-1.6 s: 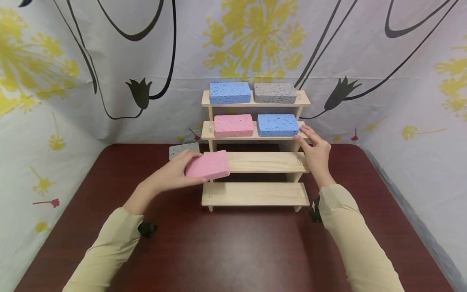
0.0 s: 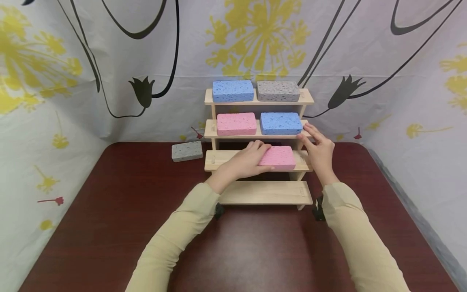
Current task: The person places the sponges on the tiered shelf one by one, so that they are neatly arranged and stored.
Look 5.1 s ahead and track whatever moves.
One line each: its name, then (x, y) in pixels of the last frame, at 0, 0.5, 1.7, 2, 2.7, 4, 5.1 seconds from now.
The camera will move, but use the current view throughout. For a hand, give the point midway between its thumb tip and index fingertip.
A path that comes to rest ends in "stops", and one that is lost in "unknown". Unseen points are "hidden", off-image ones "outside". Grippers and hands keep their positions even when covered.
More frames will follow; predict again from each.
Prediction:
gray sponge: (187, 151) (187, 151) (187, 151) (187, 151) (189, 151) (182, 161) (198, 155)
left hand: (277, 157) (283, 157) (249, 158) (225, 154) (191, 150) (183, 162) (199, 157)

